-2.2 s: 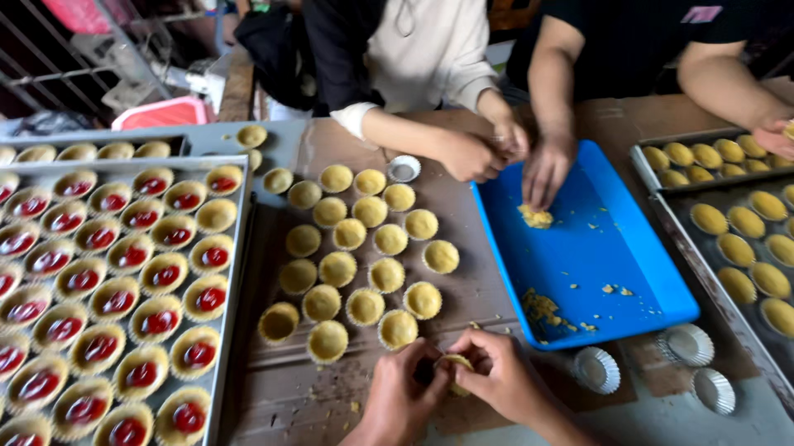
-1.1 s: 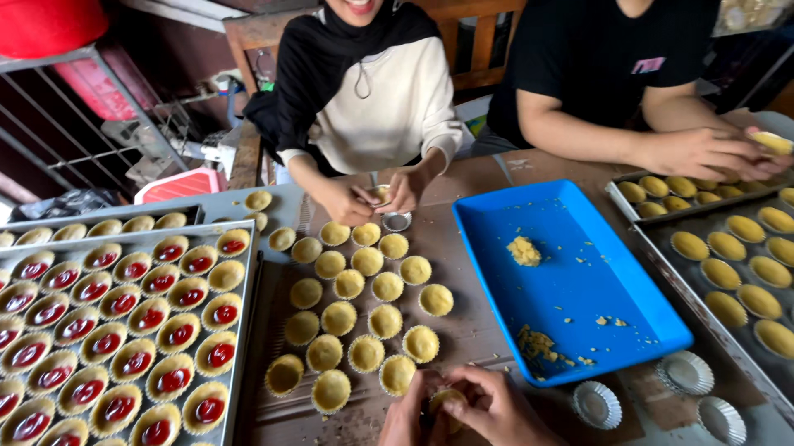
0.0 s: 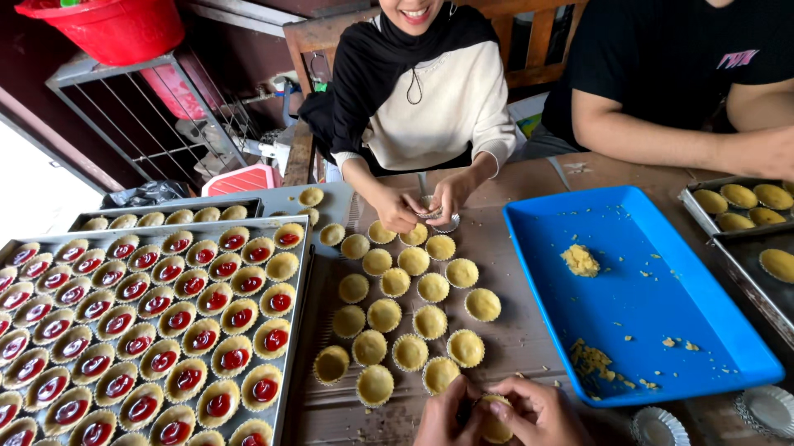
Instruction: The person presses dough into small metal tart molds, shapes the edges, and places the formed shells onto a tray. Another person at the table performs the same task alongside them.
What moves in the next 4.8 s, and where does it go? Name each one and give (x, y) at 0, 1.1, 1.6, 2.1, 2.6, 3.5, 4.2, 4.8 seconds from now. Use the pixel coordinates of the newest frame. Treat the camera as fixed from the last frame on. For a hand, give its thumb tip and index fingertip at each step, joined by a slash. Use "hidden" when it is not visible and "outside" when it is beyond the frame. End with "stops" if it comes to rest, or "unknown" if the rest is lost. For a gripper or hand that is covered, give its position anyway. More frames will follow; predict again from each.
left hand: (486, 402)/(476, 411) (485, 405)/(487, 409) (486, 410)/(482, 415) (482, 407)/(483, 415) (485, 412)/(487, 416) (490, 413)/(487, 416) (484, 414)/(482, 410) (486, 419)/(477, 413)

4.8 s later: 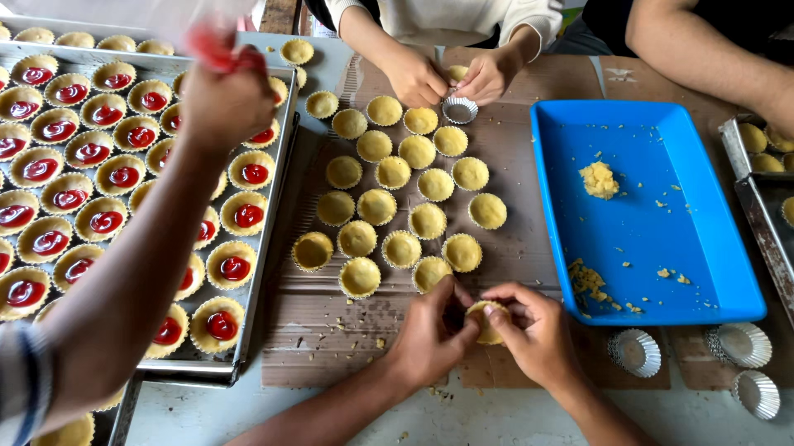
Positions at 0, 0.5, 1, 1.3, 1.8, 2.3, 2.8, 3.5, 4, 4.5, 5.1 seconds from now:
left hand: (477, 317)/(469, 310) (484, 312)/(478, 311) (480, 320)/(478, 320) (478, 318)/(478, 314) (477, 318)/(471, 319) (481, 314)/(475, 311) (481, 313)/(472, 315) (478, 315)/(475, 309) (473, 313)/(474, 305) (500, 345)/(490, 283) (500, 334)/(481, 287)
right hand: (491, 310)/(482, 299) (491, 307)/(486, 302) (484, 313)/(482, 309) (483, 321)/(480, 302) (486, 317)/(480, 303) (489, 307)/(488, 302) (485, 311)/(480, 303) (486, 310)/(483, 303) (496, 319)/(479, 291) (504, 313)/(490, 283) (496, 333)/(484, 282)

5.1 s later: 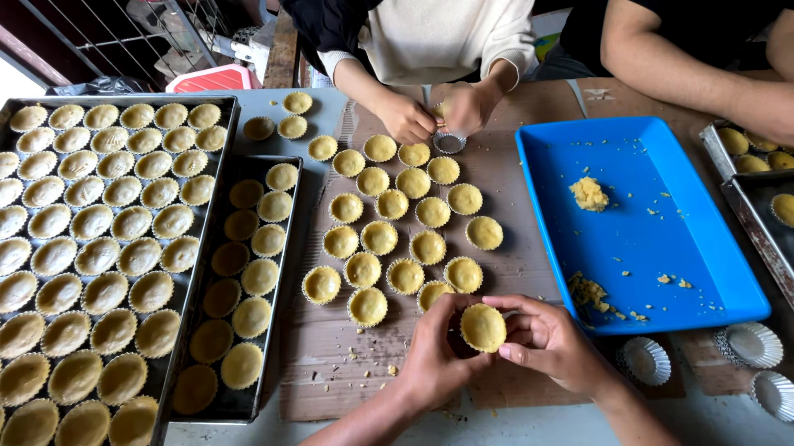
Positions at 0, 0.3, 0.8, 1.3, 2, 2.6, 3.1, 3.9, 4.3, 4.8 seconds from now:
fluted metal tart mold lined with dough: (483, 327) (484, 329) (490, 342) (489, 339) (483, 325) (491, 342) (489, 343) (481, 330) stops
left hand: (501, 351)/(480, 307) (495, 354)/(481, 312) (491, 373)/(480, 329) (490, 370)/(479, 320) (502, 346)/(481, 303) (496, 369)/(488, 326) (496, 372)/(483, 327) (500, 354)/(468, 316) (489, 352)/(466, 314) (487, 358)/(469, 315)
right hand: (498, 351)/(483, 302) (504, 339)/(483, 303) (498, 329)/(495, 327) (505, 328)/(490, 320) (502, 342)/(485, 299) (506, 331)/(495, 320) (509, 348)/(493, 323) (495, 358)/(495, 297) (499, 352)/(497, 306) (521, 326)/(514, 317)

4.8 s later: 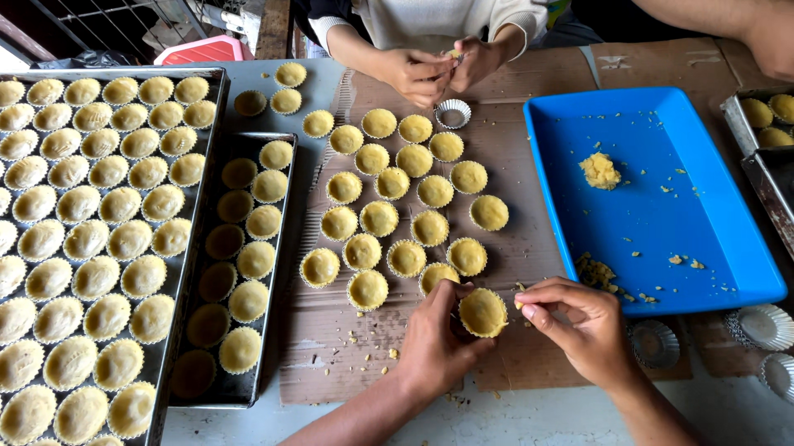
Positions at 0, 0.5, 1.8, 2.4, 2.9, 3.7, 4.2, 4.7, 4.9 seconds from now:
fluted metal tart mold lined with dough: (483, 312) (492, 327) (496, 327) (494, 328) (497, 328) (493, 324) (496, 326) stops
left hand: (489, 343)/(471, 299) (499, 344)/(484, 307) (501, 346)/(487, 306) (499, 347)/(486, 317) (503, 351)/(483, 312) (494, 354)/(483, 303) (497, 358)/(487, 303) (518, 356)/(491, 308) (504, 359)/(489, 316)
right hand: (525, 311)/(518, 301) (501, 319)/(503, 316) (516, 315)/(518, 317) (510, 312)/(513, 318) (621, 264)/(619, 263) (604, 281)/(596, 258) (564, 277)/(562, 257) (513, 315)/(498, 296) (517, 321)/(496, 301)

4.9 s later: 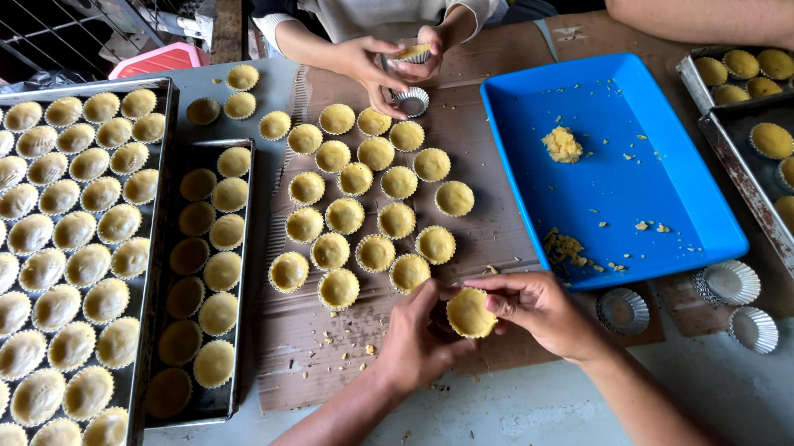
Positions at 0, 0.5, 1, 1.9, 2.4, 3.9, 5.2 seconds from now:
left hand: (476, 342)/(457, 302) (483, 335)/(453, 303) (469, 335)/(448, 294) (467, 329)/(449, 291) (467, 334)/(456, 292) (474, 331)/(447, 278) (467, 346)/(470, 296)
right hand: (485, 304)/(465, 286) (472, 342)/(452, 280) (561, 262)/(524, 247) (565, 242)/(590, 195) (566, 235)/(573, 207) (487, 308)/(465, 269) (578, 238)/(585, 207)

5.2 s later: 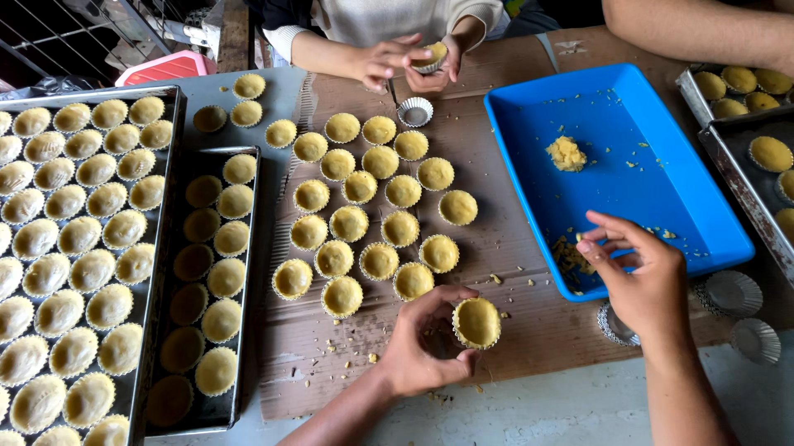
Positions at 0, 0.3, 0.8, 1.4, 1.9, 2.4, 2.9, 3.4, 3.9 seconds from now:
fluted metal tart mold lined with dough: (476, 322) (470, 325) (472, 325) (471, 318) (463, 310) (459, 310) (463, 315) (462, 320) (462, 323)
left hand: (473, 351)/(476, 301) (463, 351)/(480, 305) (462, 342)/(491, 310) (457, 330)/(493, 301) (448, 316)/(472, 294) (443, 320)/(468, 297) (444, 324)/(470, 307) (446, 321)/(469, 318) (444, 309)/(474, 320)
right hand: (583, 245)/(589, 215) (573, 257)/(584, 211) (578, 252)/(593, 207) (570, 257)/(579, 212) (464, 354)/(463, 281) (466, 334)/(461, 285) (485, 297)/(467, 292) (574, 249)/(577, 234) (552, 274)/(556, 244)

